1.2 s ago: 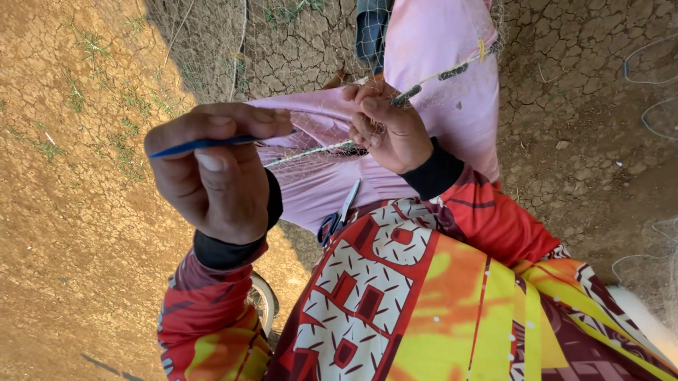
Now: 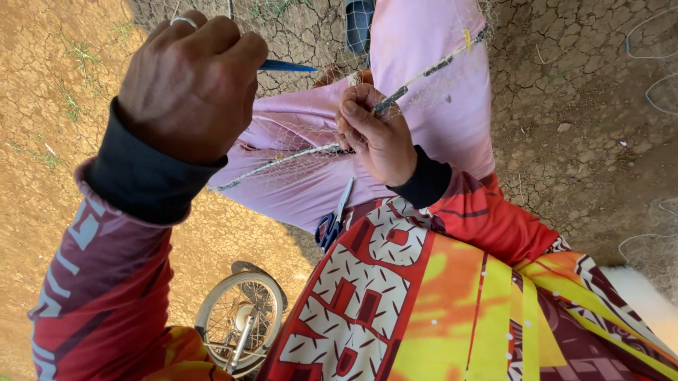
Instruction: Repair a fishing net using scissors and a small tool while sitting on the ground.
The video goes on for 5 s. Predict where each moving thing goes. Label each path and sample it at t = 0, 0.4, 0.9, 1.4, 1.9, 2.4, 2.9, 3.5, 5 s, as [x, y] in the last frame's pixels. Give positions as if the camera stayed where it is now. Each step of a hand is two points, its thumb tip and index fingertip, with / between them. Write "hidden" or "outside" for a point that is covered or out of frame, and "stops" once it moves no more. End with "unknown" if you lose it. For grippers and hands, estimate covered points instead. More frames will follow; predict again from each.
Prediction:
blue netting needle: [265, 66] [244, 113] [242, 92] [358, 193] [317, 183] [356, 199] [286, 144] [337, 211] [309, 150]
fishing net with weighted rope: [355, 125] [356, 128] [355, 132] [348, 147] [345, 153] [355, 158] [361, 155] stops
left hand: [248, 59]/[249, 54] [239, 112]/[241, 111] [243, 97]/[246, 97] [367, 198]/[369, 173] [327, 191]/[339, 164] [357, 200]/[363, 175] [283, 152]/[287, 139] [337, 223]/[346, 200] [307, 153]/[316, 144]
right hand: [350, 108]/[347, 107] [351, 114]/[354, 116] [352, 118]/[354, 120] [359, 131]/[358, 132] [368, 118]/[372, 139] [378, 138]/[382, 148] [389, 118]/[368, 155] [393, 112]/[376, 157] [385, 126]/[367, 177]

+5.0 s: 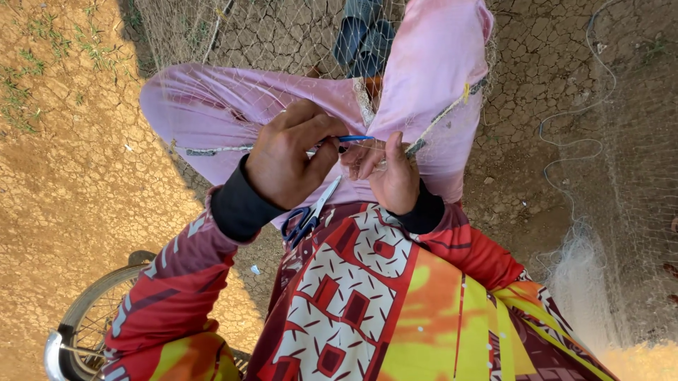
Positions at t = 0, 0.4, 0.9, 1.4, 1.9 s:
blue netting needle: [337, 139] [339, 142] [377, 138] [388, 194] [374, 218]
left hand: [333, 141]/[347, 135] [336, 143]/[350, 137] [380, 148]/[392, 130] [381, 218]/[411, 212] [370, 219]/[385, 210]
right hand: [402, 137]/[368, 180] [404, 137]/[369, 180] [399, 135]/[366, 152] [374, 138]/[350, 148] [369, 145]/[353, 165]

